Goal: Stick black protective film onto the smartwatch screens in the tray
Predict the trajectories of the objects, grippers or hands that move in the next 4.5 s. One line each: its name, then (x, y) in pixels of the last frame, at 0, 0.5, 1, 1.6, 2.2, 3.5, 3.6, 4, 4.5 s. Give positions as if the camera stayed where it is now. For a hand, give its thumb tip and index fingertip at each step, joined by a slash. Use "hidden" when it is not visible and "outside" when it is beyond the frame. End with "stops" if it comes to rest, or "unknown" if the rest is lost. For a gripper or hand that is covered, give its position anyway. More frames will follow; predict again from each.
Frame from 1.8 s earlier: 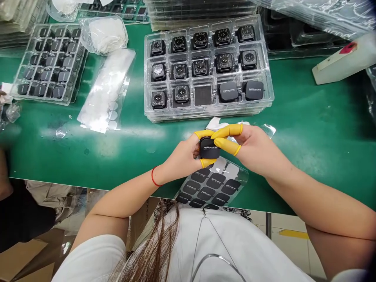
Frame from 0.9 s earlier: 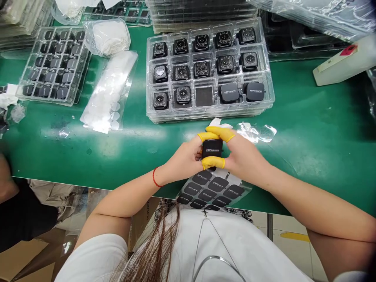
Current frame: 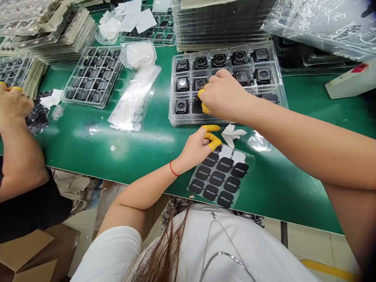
black smartwatch: (225, 119) (222, 103) stops
black smartwatch: (199, 104) (220, 145) (224, 145) (220, 139) (224, 144) (224, 147) (224, 147) (223, 143) (198, 105)
clear sheet of black films: (217, 177) (221, 185) (222, 182) (223, 178) (231, 178) (225, 182) (225, 182) (226, 182) (219, 184)
white wiping cloth: (232, 135) (232, 135) (231, 132) (232, 125) (232, 133) stops
left hand: (219, 144)/(219, 132) (230, 156)/(226, 133) (231, 158)/(228, 138) (230, 152)/(223, 131) (233, 154)/(223, 130) (230, 158)/(230, 137) (229, 158)/(230, 137) (232, 157)/(230, 134) (225, 152)/(227, 140)
right hand: (195, 103)/(207, 107) (231, 143)/(225, 145) (230, 136)/(225, 134) (233, 133)/(229, 126) (223, 144)/(221, 144) (230, 141)/(228, 140) (231, 141)/(228, 141) (220, 143)/(218, 131) (190, 99)/(190, 100)

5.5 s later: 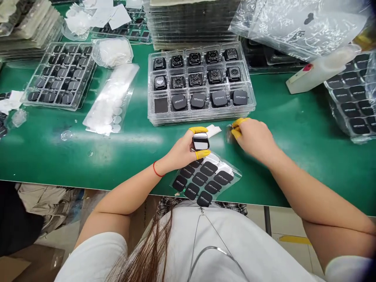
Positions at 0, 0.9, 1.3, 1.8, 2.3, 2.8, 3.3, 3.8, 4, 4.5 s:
black smartwatch: (200, 142) (201, 139) (197, 134) (200, 140) (200, 136) (199, 136) (192, 129) (203, 142) stops
clear sheet of black films: (205, 179) (206, 174) (221, 160) (202, 169) (211, 159) (211, 161) (212, 155) (209, 166) stops
white wiping cloth: (213, 131) (209, 123) stops
black protective film: hidden hidden hidden hidden hidden hidden (225, 133) (204, 141) stops
left hand: (210, 152)/(207, 133) (210, 150)/(203, 129) (206, 146)/(199, 120) (207, 151)/(205, 127) (210, 149)/(203, 126) (209, 150)/(204, 127) (202, 140)/(196, 120) (209, 153)/(207, 131) stops
right hand: (225, 129)/(225, 132) (214, 130)/(212, 122) (224, 124)/(221, 128) (205, 159)/(191, 149) (219, 131)/(209, 122) (223, 134)/(220, 132) (232, 130)/(234, 128) (204, 132)/(204, 132) stops

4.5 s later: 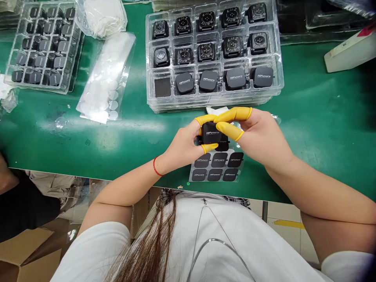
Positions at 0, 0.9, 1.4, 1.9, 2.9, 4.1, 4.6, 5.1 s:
black smartwatch: (211, 133) (161, 87) stops
black smartwatch: (161, 56) (159, 58) (199, 123) (209, 135) (211, 141) (210, 132) (207, 127) (207, 127)
clear sheet of black films: (217, 162) (212, 164) (217, 155) (220, 167) (217, 170) (214, 166) (215, 161) (222, 174)
white wiping cloth: (217, 111) (217, 111) (217, 111) (217, 111) (211, 127) (222, 130) stops
left hand: (219, 147)/(218, 120) (212, 140)/(217, 126) (215, 132)/(201, 98) (220, 151)/(218, 123) (219, 151)/(220, 127) (219, 147)/(218, 120) (220, 143)/(214, 114) (219, 141)/(213, 115)
right hand: (215, 125)/(212, 122) (162, 66)/(168, 55) (205, 110)/(194, 109) (212, 143)/(207, 144) (210, 138)/(207, 143) (221, 144)/(200, 149) (223, 137)/(219, 133) (239, 123)/(239, 121)

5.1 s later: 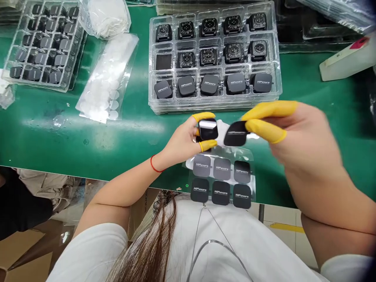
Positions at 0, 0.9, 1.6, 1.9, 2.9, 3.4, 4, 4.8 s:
black smartwatch: (208, 130) (215, 140) (215, 100) (162, 61) stops
black smartwatch: (186, 60) (186, 60) (186, 60) (191, 78) (209, 138) (211, 141) (210, 138) (208, 134)
clear sheet of black films: (222, 177) (216, 173) (220, 158) (210, 163) (216, 173) (216, 173) (220, 168) (214, 168)
white wiping cloth: (222, 131) (222, 131) (222, 131) (222, 131) (222, 131) (216, 119) (223, 108) (224, 115)
black protective film: (236, 134) (216, 140) hidden hidden hidden hidden hidden hidden
left hand: (219, 144)/(214, 118) (219, 154)/(224, 127) (215, 138)/(207, 106) (206, 140)/(211, 120) (222, 153)/(221, 125) (219, 154)/(219, 131) (220, 151)/(219, 126) (221, 148)/(216, 122)
right hand: (239, 127)/(240, 125) (221, 133)/(218, 133) (210, 86)/(201, 91) (164, 47)/(161, 52) (224, 139)/(219, 141) (224, 127)/(218, 128) (225, 120)/(221, 115) (221, 131)/(219, 132)

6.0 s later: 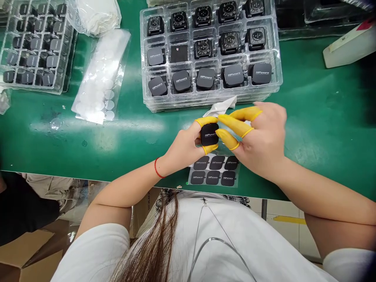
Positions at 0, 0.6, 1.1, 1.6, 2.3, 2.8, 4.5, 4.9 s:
black smartwatch: (209, 135) (178, 52) stops
clear sheet of black films: (214, 167) (153, 169) (142, 174) (148, 170) (150, 172) (151, 170) (185, 153) (218, 165)
left hand: (218, 147)/(216, 122) (124, 141)/(122, 111) (120, 148)/(118, 123) (125, 147)/(126, 133) (133, 147)/(130, 136) (130, 147)/(123, 134) (169, 135)/(172, 119) (211, 144)/(215, 129)
right hand: (214, 131)/(214, 121) (182, 33)/(180, 38) (132, 171)/(140, 174) (130, 147)/(132, 140) (136, 144)/(129, 136) (128, 164)/(130, 167) (203, 63)/(199, 69) (224, 52)/(235, 38)

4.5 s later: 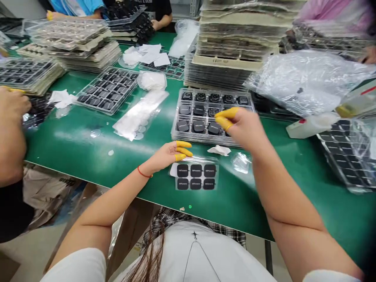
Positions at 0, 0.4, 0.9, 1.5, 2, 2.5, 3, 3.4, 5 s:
black smartwatch: hidden (232, 111) (208, 161) (208, 163) (207, 161) (206, 157) (204, 151) (200, 147) (208, 163)
clear sheet of black films: (196, 173) (220, 189) (213, 189) (212, 191) (209, 195) (215, 181) (216, 171) (216, 162) (203, 189)
white wiping cloth: (219, 150) (219, 150) (219, 150) (219, 150) (198, 170) (214, 143) (217, 147) stops
black protective film: hidden hidden hidden hidden hidden (230, 181) (230, 163) (231, 156) (208, 165)
left hand: (188, 157)/(191, 147) (216, 170)/(220, 160) (217, 173)/(215, 153) (214, 175)/(216, 159) (214, 176)/(214, 161) (214, 167)/(210, 151) (213, 164)/(209, 146) (210, 156)/(205, 142) (211, 176)/(215, 160)
right hand: (216, 121)/(213, 123) (227, 116)/(233, 111) (214, 160)/(210, 157) (233, 154)/(231, 151) (210, 164)/(206, 166) (221, 150)/(217, 143) (226, 155)/(223, 156) (236, 153)/(235, 150) (204, 167)/(205, 150)

